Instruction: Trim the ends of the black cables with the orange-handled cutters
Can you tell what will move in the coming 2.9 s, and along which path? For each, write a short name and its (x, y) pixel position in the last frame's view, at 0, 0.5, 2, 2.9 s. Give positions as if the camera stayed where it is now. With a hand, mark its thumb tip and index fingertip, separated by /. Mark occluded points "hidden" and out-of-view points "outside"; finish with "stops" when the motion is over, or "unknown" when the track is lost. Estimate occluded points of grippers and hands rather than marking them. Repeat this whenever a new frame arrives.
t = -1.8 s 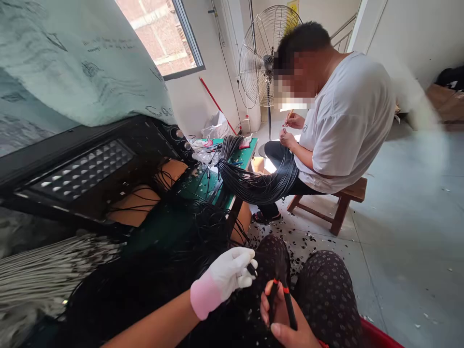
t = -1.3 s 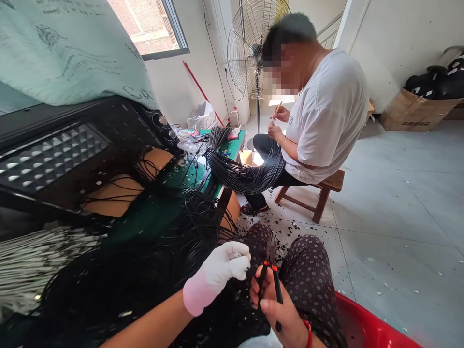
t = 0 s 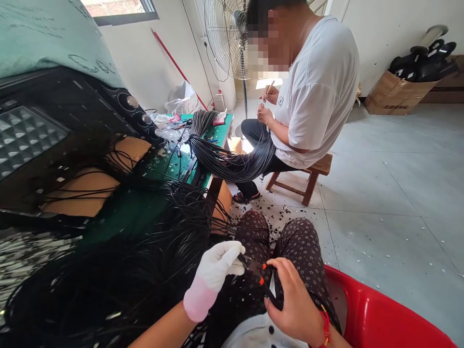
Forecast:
left hand: (240, 246)/(243, 249) (244, 251)/(247, 256) (245, 248)/(245, 252) (248, 252)/(248, 257)
right hand: (272, 297)/(267, 265) (270, 298)/(266, 267) (277, 296)/(266, 275) unknown

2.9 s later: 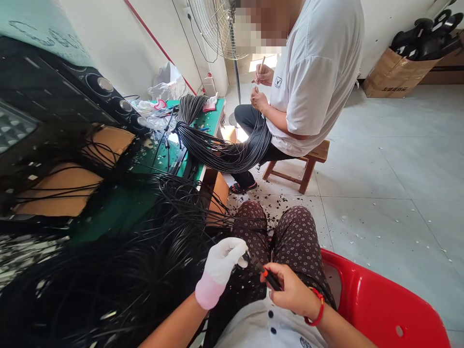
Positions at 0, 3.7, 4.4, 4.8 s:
round oven knob: (142, 122) hidden (132, 115) (132, 115)

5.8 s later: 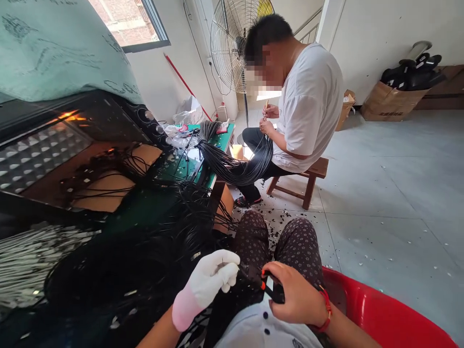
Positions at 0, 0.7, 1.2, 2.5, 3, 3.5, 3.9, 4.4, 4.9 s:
orange-handled cutters: (265, 282) (265, 291) (267, 287) (266, 283) (264, 285) (265, 286) (268, 284) (272, 281) (275, 285)
black cable with USB plug: (241, 267) (246, 270) (245, 265) (247, 262) (245, 264) (245, 265) (248, 263) (252, 268) (257, 263)
left hand: (234, 267)/(238, 267) (242, 268)/(243, 267) (242, 259)/(238, 289) (244, 265)/(243, 258) (240, 270)/(240, 261) (241, 271)/(240, 262) (245, 265)/(244, 260) (249, 268)/(250, 264) (261, 276)/(259, 268)
right hand: (277, 303)/(264, 282) (277, 323)/(264, 310) (274, 313)/(265, 300) (268, 304)/(270, 282) (266, 305)/(266, 285) (268, 303)/(267, 287) (272, 302)/(272, 285) (279, 297)/(276, 279) (276, 307)/(275, 301)

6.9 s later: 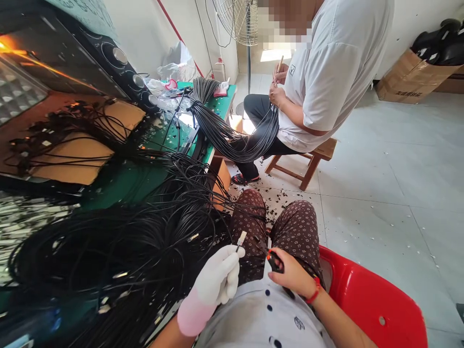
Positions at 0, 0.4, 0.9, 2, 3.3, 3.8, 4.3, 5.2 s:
orange-handled cutters: (273, 259) (284, 255) (268, 260) (277, 262) (276, 264) stops
black cable with USB plug: (241, 240) (243, 237) (252, 242) (257, 244) stops
left hand: (237, 255)/(243, 255) (243, 251)/(245, 247) (250, 257)/(255, 254) (254, 254)/(258, 254) (253, 252)/(256, 251) (254, 255)/(254, 265) (254, 257)/(255, 266) (255, 255)/(257, 255)
right hand: (276, 275)/(270, 258) (292, 273)/(287, 255) (274, 277)/(270, 250) (279, 282)/(271, 262) (279, 284)/(271, 258) (276, 284)/(270, 255) (275, 284)/(271, 254) (276, 277)/(270, 256)

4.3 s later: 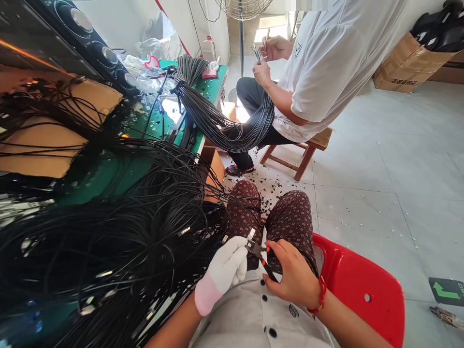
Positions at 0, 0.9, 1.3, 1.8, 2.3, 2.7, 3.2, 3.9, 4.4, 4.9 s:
orange-handled cutters: (265, 255) (268, 256) (266, 255) (268, 258) (269, 253) (268, 254) (269, 261) (287, 237) (268, 243) (271, 243)
left hand: (247, 249)/(249, 258) (249, 246)/(251, 246) (250, 247)/(249, 262) (250, 247)/(248, 263) (250, 246)/(252, 243) (248, 248)/(252, 243) (248, 246)/(252, 242) (244, 238)/(248, 242) (245, 241)/(248, 234) (243, 242)/(249, 233)
right hand: (269, 273)/(265, 245) (270, 266)/(264, 247) (272, 269)/(265, 243) (272, 273)/(263, 255) (274, 265)/(270, 242) (274, 267)/(266, 246) (270, 281)/(263, 270) (288, 252)/(285, 233) (270, 256)/(269, 234) (277, 252)/(273, 232)

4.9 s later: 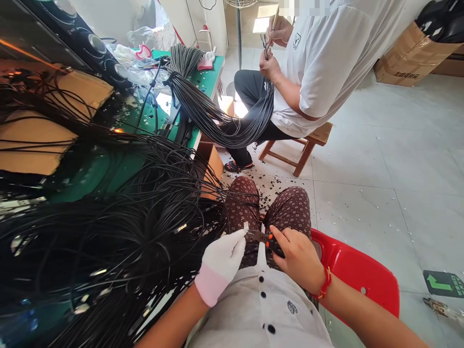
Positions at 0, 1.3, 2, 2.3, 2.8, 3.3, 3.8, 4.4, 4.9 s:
orange-handled cutters: (269, 240) (273, 243) (273, 245) (273, 244) (274, 248) (284, 251) (273, 248) (277, 245) (272, 250)
black cable with USB plug: (246, 227) (251, 231) (250, 233) (250, 233) (251, 233) (251, 231) (251, 231) (253, 233) (254, 235)
left hand: (240, 239)/(246, 230) (244, 240)/(252, 233) (244, 241)/(251, 235) (245, 241)/(252, 237) (246, 242)/(254, 239) (245, 241)/(251, 238) (246, 242)/(253, 236) (246, 242)/(252, 236) (247, 243)/(255, 240)
right hand: (275, 249)/(270, 228) (283, 251)/(275, 231) (285, 250)/(275, 232) (284, 251)/(275, 234) (280, 256)/(272, 239) (280, 266)/(268, 249) (277, 256)/(273, 236) (279, 255)/(273, 237) (278, 263)/(271, 241)

